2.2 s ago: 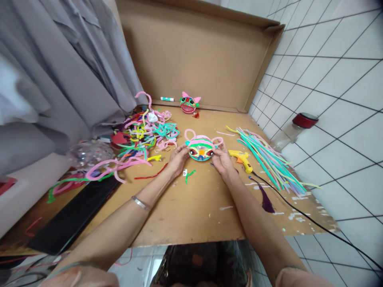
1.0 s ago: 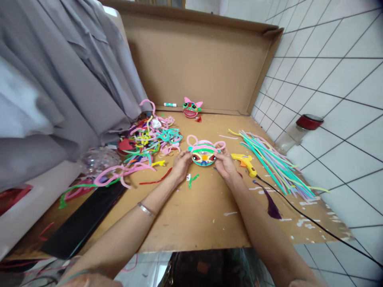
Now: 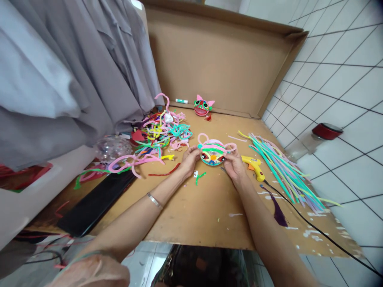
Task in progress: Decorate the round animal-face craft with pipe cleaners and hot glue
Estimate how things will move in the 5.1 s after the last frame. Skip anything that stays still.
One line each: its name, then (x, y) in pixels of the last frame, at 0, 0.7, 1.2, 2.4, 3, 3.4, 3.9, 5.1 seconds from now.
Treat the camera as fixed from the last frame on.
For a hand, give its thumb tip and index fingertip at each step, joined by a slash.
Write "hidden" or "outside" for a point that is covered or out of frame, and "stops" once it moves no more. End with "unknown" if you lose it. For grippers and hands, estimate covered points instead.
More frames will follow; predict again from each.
yellow hot glue gun: (254, 165) (254, 165) (254, 165) (251, 163) (256, 146) (241, 152) (238, 151) (242, 150)
left hand: (201, 150)/(198, 147) (216, 170)/(217, 152) (213, 166)/(218, 149) (210, 162)/(211, 143) stops
right hand: (222, 155)/(231, 147) (220, 154)/(229, 145) (219, 153)/(227, 145) (248, 163)/(257, 163) (250, 153)/(260, 152) (238, 158)/(244, 154) (235, 158)/(240, 154) (239, 158)/(242, 155)

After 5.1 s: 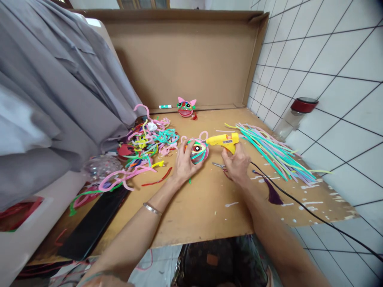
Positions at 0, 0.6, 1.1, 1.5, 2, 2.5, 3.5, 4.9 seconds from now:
round striped animal-face craft with pink loop ears: (197, 151) (197, 151) (197, 151) (197, 151) (199, 151) (201, 153) (204, 155) (204, 154)
yellow hot glue gun: (226, 141) (223, 141) (222, 142) (222, 141) (239, 142) (231, 147) (239, 150) (239, 150)
left hand: (201, 160)/(196, 142) (201, 160)/(196, 142) (201, 160)/(196, 142) (201, 160)/(196, 142) (202, 161)/(198, 142) (203, 164)/(202, 144) (205, 165)/(208, 147) (208, 166)/(209, 148)
right hand: (226, 149)/(228, 146) (224, 150)/(227, 146) (223, 150)/(226, 147) (225, 150)/(226, 147) (236, 148)/(243, 144) (229, 146)/(230, 146) (211, 151)/(216, 150) (212, 152)/(217, 148)

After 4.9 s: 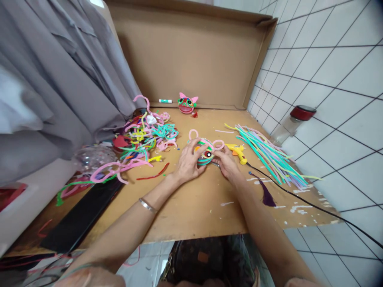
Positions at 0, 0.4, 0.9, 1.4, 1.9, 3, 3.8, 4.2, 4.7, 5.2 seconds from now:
left hand: (206, 165)/(209, 146) (194, 147)/(186, 139) (197, 146)/(196, 145) (193, 147)/(193, 140) (192, 147)/(190, 145) (189, 151)/(189, 146) (193, 151)/(193, 146) stops
right hand: (211, 151)/(217, 147) (213, 150)/(219, 147) (215, 149)/(220, 145) (212, 149)/(217, 138) (211, 152)/(215, 142) (208, 155)/(215, 145) stops

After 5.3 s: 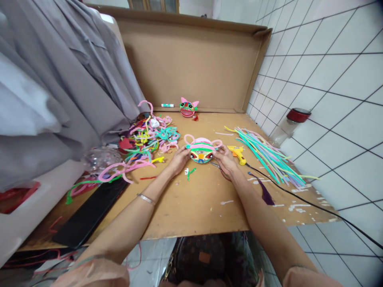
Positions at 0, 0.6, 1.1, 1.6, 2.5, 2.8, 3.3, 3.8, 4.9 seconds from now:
yellow hot glue gun: (238, 153) (238, 153) (238, 153) (235, 150) (222, 141) (220, 141) (219, 141) (218, 141) (233, 149)
left hand: (193, 148)/(194, 147) (196, 148)/(187, 139) (196, 149)/(181, 138) (194, 149)/(179, 135) (192, 148)/(192, 145) stops
right hand: (211, 152)/(217, 146) (211, 151)/(216, 144) (222, 145)/(224, 144) (230, 152)/(237, 151) (223, 148)/(226, 145) (222, 148)/(225, 145) (221, 149)/(222, 147) (222, 149)/(222, 147) (231, 148)/(237, 147)

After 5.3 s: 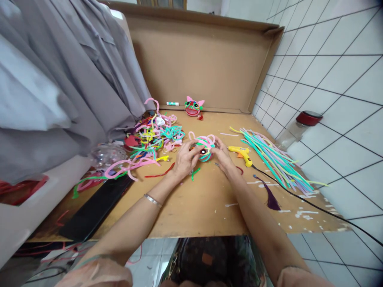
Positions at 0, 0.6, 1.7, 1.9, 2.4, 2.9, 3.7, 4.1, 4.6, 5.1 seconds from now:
left hand: (198, 152)/(205, 148) (199, 152)/(206, 148) (194, 147)/(194, 146) (193, 145)/(192, 145) (196, 145)/(195, 144) (196, 146)/(196, 144) (194, 145)/(196, 145) (195, 146)/(196, 144) (197, 148)/(198, 143) (197, 148)/(199, 145)
right hand: (209, 149)/(209, 138) (206, 150)/(210, 138) (210, 150)/(215, 142) (213, 150)/(217, 142) (220, 149)/(221, 141) (218, 149)/(219, 142) (215, 149)/(219, 137) (216, 149)/(220, 138) (218, 148)/(217, 140) (220, 150)/(221, 143)

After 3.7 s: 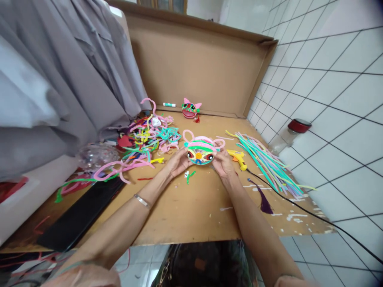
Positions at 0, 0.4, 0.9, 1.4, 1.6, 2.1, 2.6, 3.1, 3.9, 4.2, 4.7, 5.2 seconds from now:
right hand: (212, 152)/(216, 141) (213, 152)/(216, 141) (215, 151)/(214, 143) (216, 154)/(217, 146) (216, 154)/(217, 147) (217, 156)/(218, 145) (215, 153)/(217, 146) (212, 152)/(214, 145) (211, 150)/(214, 147) (211, 152)/(215, 150) (213, 152)/(215, 150) (220, 148)/(223, 149)

